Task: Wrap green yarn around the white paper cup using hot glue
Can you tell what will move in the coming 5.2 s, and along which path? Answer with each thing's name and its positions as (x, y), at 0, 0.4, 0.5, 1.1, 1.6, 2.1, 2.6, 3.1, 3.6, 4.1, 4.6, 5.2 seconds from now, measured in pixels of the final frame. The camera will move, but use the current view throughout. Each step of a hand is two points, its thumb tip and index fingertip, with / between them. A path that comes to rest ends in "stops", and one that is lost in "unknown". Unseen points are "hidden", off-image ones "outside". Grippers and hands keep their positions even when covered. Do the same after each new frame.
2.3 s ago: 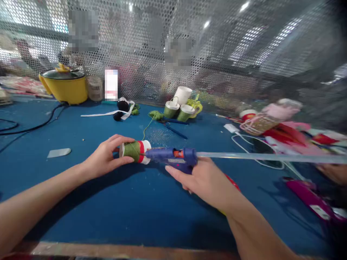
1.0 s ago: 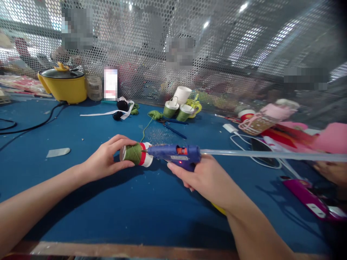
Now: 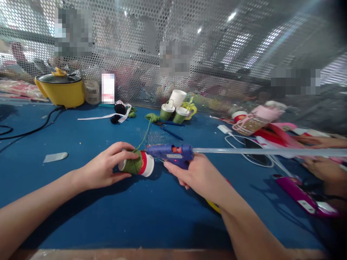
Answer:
paper cup wrapped in green yarn: (138, 163) (136, 162) (136, 161) (134, 156) (134, 155) (136, 158) (138, 159) (134, 153) (140, 162) (138, 162) (141, 170) (145, 174)
blue hot glue gun: (173, 154) (175, 156) (176, 156) (174, 160) (175, 157) (175, 153) (175, 150) (184, 134) (184, 148) stops
green yarn strand: (146, 135) (146, 135) (146, 135) (146, 135) (146, 135) (146, 135) (146, 135) (146, 135) (146, 135) (150, 141) (149, 145) (147, 147)
left hand: (129, 170)/(138, 158) (130, 168)/(137, 153) (130, 168)/(137, 152) (131, 162)/(132, 146) (131, 161)/(132, 145) (131, 166)/(136, 149) (129, 166)/(138, 154) (130, 159)/(132, 144) (131, 169)/(141, 156) (133, 167)/(136, 144) (136, 176)/(140, 157) (136, 184)/(143, 162)
right hand: (165, 161)/(174, 173) (167, 164)/(178, 178) (167, 165)/(178, 179) (165, 167)/(175, 182) (165, 165)/(175, 178) (164, 162)/(175, 173) (164, 159)/(171, 167) (180, 138)/(183, 146) (147, 132)/(148, 149) (152, 125)/(152, 133) (149, 125)/(150, 133) (141, 139)/(144, 146)

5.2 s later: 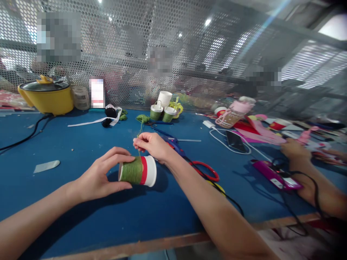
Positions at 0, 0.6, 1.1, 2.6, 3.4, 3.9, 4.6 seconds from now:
paper cup wrapped in green yarn: (138, 171) (138, 171) (137, 171) (133, 164) (134, 171) (130, 162) (128, 158)
blue hot glue gun: (173, 144) (173, 144) (173, 144) (173, 144) (173, 144) (168, 139) (161, 145)
green yarn strand: (139, 147) (135, 148) (134, 149) (138, 145) (133, 136) stops
left hand: (130, 182)/(135, 160) (128, 181)/(137, 166) (127, 180)/(136, 167) (129, 171)/(130, 151) (130, 177)/(134, 159) (125, 169)/(130, 154) (122, 164)/(127, 151)
right hand: (133, 139)/(136, 146) (131, 148)/(136, 154) (130, 151)/(136, 155) (143, 139)/(136, 146) (155, 123)/(154, 132) (173, 146)/(172, 142) (154, 154)/(158, 162)

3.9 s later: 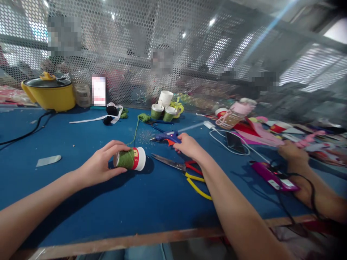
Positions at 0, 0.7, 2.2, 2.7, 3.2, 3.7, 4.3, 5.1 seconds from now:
paper cup wrapped in green yarn: (130, 159) (128, 155) stops
blue hot glue gun: (169, 138) (161, 142) (159, 146) (158, 150) (158, 152) (158, 149) (157, 144) (159, 148)
left hand: (125, 165)/(131, 151) (122, 161)/(128, 148) (124, 162)/(127, 146) (124, 161)/(125, 145) (124, 161)/(125, 145) (122, 161)/(127, 146) (122, 162)/(129, 150) (123, 161)/(128, 146)
right hand: (173, 145)/(172, 141) (154, 151)/(158, 159) (152, 156)/(159, 163) (151, 159)/(159, 167) (152, 160)/(162, 169) (152, 158)/(159, 165) (151, 153)/(158, 163) (152, 158)/(161, 166)

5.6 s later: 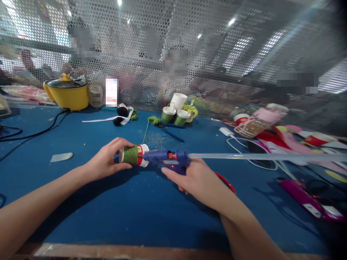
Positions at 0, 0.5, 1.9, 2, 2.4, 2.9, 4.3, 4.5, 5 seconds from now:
paper cup wrapped in green yarn: (134, 155) (135, 157) (138, 159) (139, 160) (143, 168) (143, 172) (147, 175) (147, 175) (145, 168)
blue hot glue gun: (170, 159) (170, 156) (179, 147) (180, 147) (185, 150) stops
green yarn strand: (146, 132) (146, 132) (146, 132) (146, 132) (145, 144) (152, 151) (149, 149) (149, 149) (149, 145)
left hand: (131, 164)/(134, 148) (132, 165)/(135, 148) (132, 166)/(138, 154) (132, 167)/(140, 156) (135, 176)/(144, 162) (137, 178)/(141, 159) (137, 185)/(147, 168) (137, 185)/(148, 170) (139, 177)/(142, 158)
right hand: (163, 168)/(174, 182) (163, 164)/(170, 175) (172, 144)/(182, 152) (158, 142)/(164, 151) (138, 146)/(138, 148) (153, 137)/(154, 143) (143, 153)/(149, 158) (143, 154)/(149, 159) (147, 140)/(151, 149)

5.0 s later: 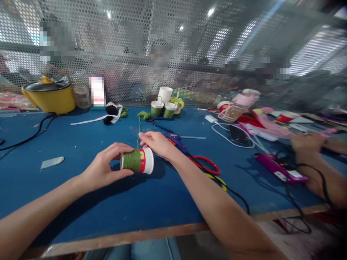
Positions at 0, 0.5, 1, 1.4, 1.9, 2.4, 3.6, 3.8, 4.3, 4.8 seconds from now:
paper cup wrapped in green yarn: (137, 160) (130, 150) (130, 151) (129, 150) (131, 149) (129, 153) stops
blue hot glue gun: (174, 140) (174, 140) (174, 140) (174, 140) (174, 140) (174, 140) (174, 140) (173, 138) (172, 114) (163, 133)
green yarn strand: (139, 139) (133, 129) stops
left hand: (132, 170)/(134, 152) (130, 156)/(124, 145) (129, 158)/(124, 145) (128, 153)/(123, 145) (127, 158)/(126, 139) (127, 158)/(127, 143) (128, 161)/(130, 144) (128, 162)/(131, 144) (125, 158)/(130, 141) (123, 161)/(127, 143)
right hand: (138, 135)/(142, 143) (134, 148)/(134, 141) (133, 149)/(134, 142) (134, 147)/(133, 140) (138, 139)/(137, 132) (130, 153)/(131, 139) (180, 142)/(187, 147) (177, 146)/(180, 148) (168, 125)/(170, 129) (157, 149)/(163, 159)

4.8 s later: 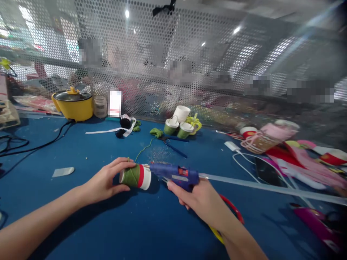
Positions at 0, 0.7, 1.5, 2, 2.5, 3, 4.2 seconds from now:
blue hot glue gun: (178, 174) (173, 175) (170, 179) (167, 182) (167, 181) (169, 177) (168, 177)
left hand: (128, 185)/(136, 165) (128, 184)/(138, 167) (129, 184)/(136, 165) (130, 182)/(134, 163) (129, 183)/(135, 164) (128, 185)/(137, 168) (127, 188)/(139, 172)
right hand: (167, 181)/(173, 194) (165, 187)/(166, 190) (167, 187)/(168, 190) (166, 192)/(170, 199) (166, 190)/(171, 198) (166, 185)/(168, 189) (166, 184)/(167, 187)

